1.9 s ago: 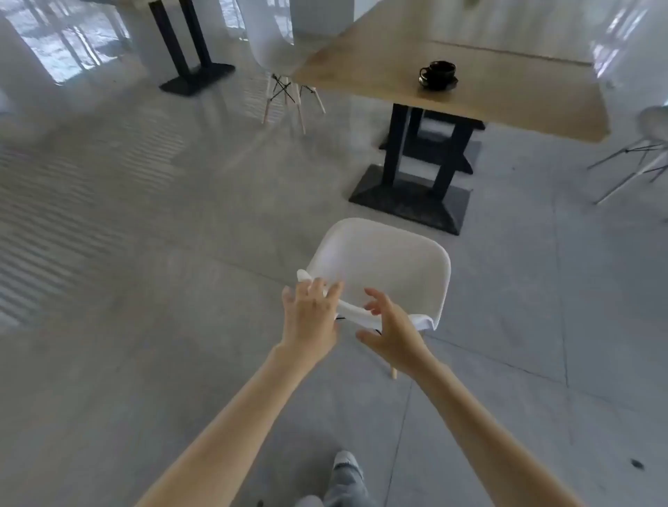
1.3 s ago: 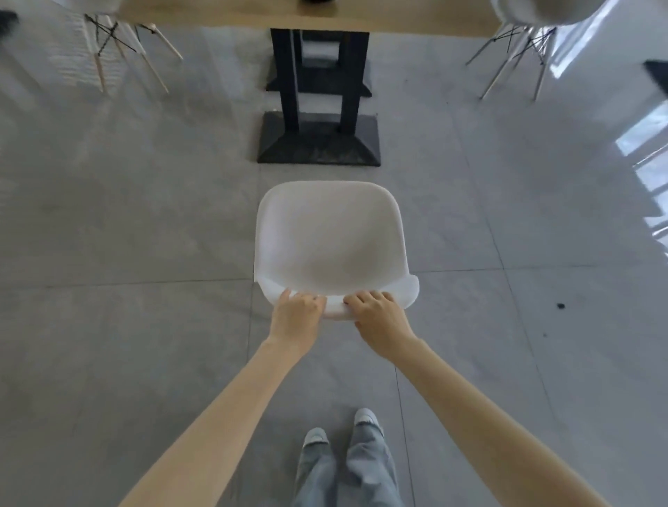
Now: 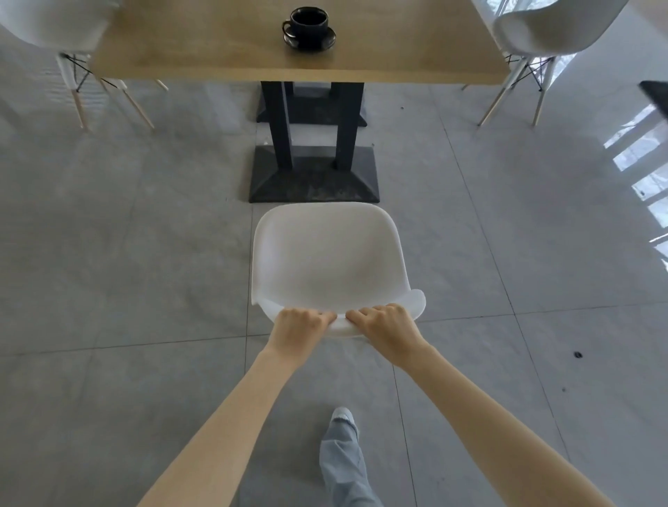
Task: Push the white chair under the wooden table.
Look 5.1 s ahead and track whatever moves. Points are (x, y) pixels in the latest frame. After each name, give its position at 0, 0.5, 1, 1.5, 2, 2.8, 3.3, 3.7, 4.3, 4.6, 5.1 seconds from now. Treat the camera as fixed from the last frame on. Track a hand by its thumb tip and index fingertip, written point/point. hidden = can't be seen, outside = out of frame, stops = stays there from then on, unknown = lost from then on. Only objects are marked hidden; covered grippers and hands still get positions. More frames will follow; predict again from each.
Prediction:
white chair with wooden legs: (332, 267) (337, 206) (334, 171) (326, 139) (321, 132) outside stops
left hand: (304, 365)/(322, 344) (310, 286)/(326, 270) (312, 253)/(326, 231) (306, 208)/(315, 194) (295, 201)/(307, 187) (213, 154)/(183, 142) outside outside outside outside outside
right hand: (384, 354)/(366, 338) (379, 283)/(364, 267) (372, 240)/(358, 226) (363, 208)/(350, 193) (355, 202)/(342, 189) (259, 170)/(252, 136) outside outside outside outside outside

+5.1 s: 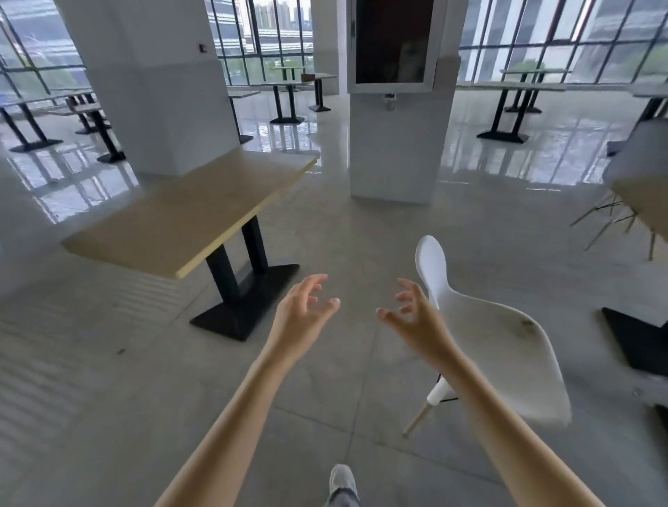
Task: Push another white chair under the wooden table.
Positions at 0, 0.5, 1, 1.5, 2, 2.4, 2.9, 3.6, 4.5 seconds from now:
white chair with stained seat: (491, 345) (491, 345) (491, 345) (491, 345) (480, 330) (478, 325) (498, 324) (554, 324) (632, 320)
left hand: (337, 296)/(327, 273) (337, 207)/(335, 200) (371, 197)/(377, 194) (411, 228)/(429, 226) (420, 259)/(429, 265) (430, 259)/(430, 269) (453, 264)/(454, 275) (510, 271)/(511, 283) (588, 279)/(590, 292)
right hand: (377, 309)/(396, 279) (369, 198)/(384, 184) (388, 203)/(405, 199) (414, 243)/(438, 243) (420, 271)/(432, 273) (404, 283)/(415, 274) (430, 290)/(440, 281) (492, 301)/(501, 291) (569, 310)/(580, 300)

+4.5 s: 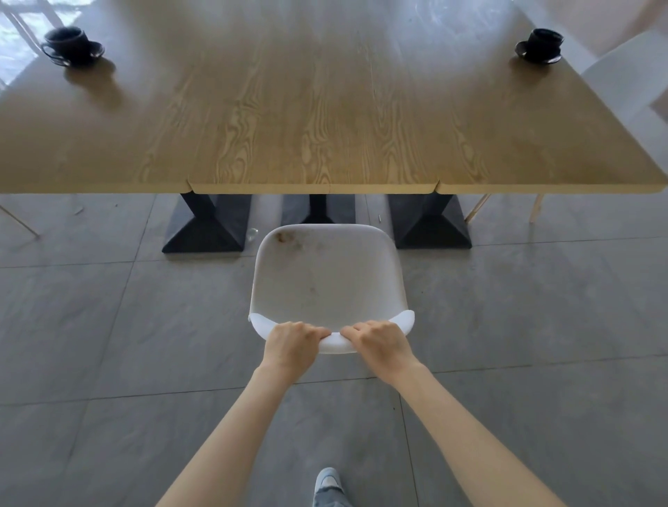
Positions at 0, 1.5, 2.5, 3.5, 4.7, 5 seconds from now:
white chair with stained seat: (330, 285) (327, 258) (315, 257) stops
left hand: (308, 335)/(323, 333) (331, 282)/(317, 259) outside outside outside outside
right hand: (373, 373)/(362, 359) (340, 297)/(338, 286) outside outside outside outside

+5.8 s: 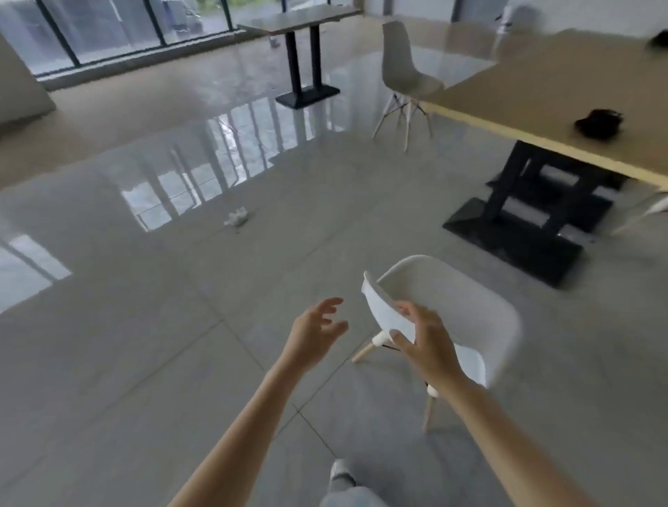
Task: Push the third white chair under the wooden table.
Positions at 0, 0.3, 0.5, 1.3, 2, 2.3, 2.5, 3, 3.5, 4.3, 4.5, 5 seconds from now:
white chair with wooden legs: (444, 319) (444, 319) (444, 319) (438, 315) (440, 314) (448, 305) (453, 300) (467, 283) (478, 274) (497, 253) (501, 246) (513, 232)
left hand: (345, 321)/(343, 299) (389, 303)/(398, 277) (392, 310)/(409, 296) (391, 310)/(406, 316) (398, 303)/(408, 311) (411, 291)/(419, 300) (418, 285)/(427, 293) (443, 263)/(451, 271) (459, 252)/(466, 261) (483, 226)/(489, 234) (489, 216)/(494, 224) (502, 199)/(509, 206)
right hand: (394, 332)/(397, 305) (415, 325)/(429, 296) (412, 325)/(419, 311) (413, 351)/(411, 335) (419, 353)/(416, 335) (429, 337)/(427, 322) (440, 330)/(437, 313) (461, 306)/(461, 289) (478, 292)/(477, 276) (503, 260)/(500, 246) (508, 249)/(507, 235) (521, 230)/(520, 216)

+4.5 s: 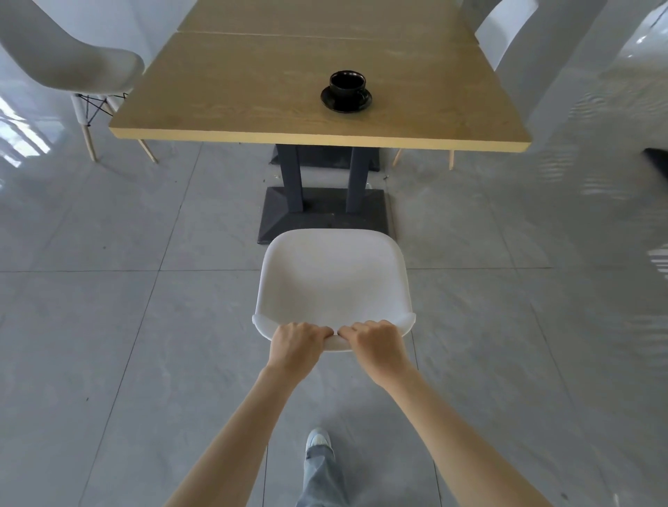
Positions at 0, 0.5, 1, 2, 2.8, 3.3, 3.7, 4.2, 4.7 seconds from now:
white chair with wooden legs: (334, 286) (331, 240) (329, 217) (327, 207) (345, 220) stops
left hand: (312, 338)/(325, 337) (310, 285)/(323, 285) (311, 256)/(321, 258) (314, 255)/(317, 233) (247, 313)/(210, 287) outside outside outside outside
right hand: (364, 373)/(352, 359) (359, 320)/(347, 303) (355, 287)/(343, 274) (336, 244)/(339, 237) (263, 294)/(279, 260) outside outside outside outside

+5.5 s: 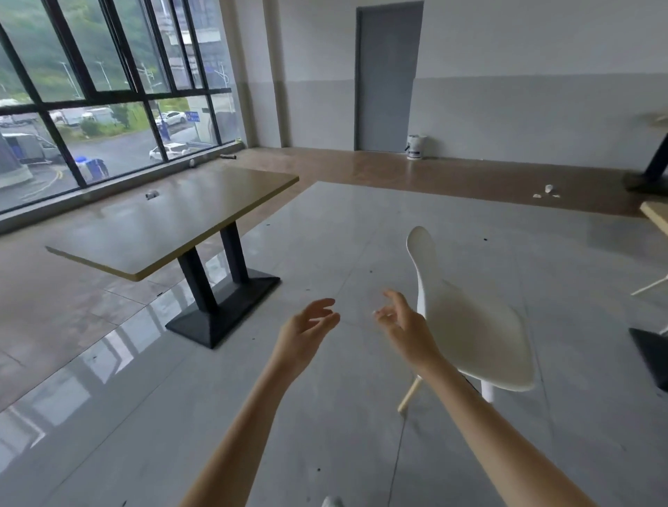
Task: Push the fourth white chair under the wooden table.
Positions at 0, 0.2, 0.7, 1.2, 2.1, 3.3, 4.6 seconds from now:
off-white chair with wooden legs: (468, 326) (468, 326) (468, 326) (468, 326) (468, 326) (466, 319) (520, 333)
left hand: (338, 314)/(338, 301) (310, 246)/(312, 242) (328, 213)/(329, 211) (376, 192)/(382, 189) (415, 226)/(431, 231) (425, 246)/(426, 253) (477, 256)/(478, 264)
right hand: (377, 311)/(381, 291) (357, 249)/(365, 236) (359, 214)/(371, 207) (398, 207)/(416, 207) (412, 239)/(432, 241) (420, 258)/(425, 259) (473, 272)/(476, 271)

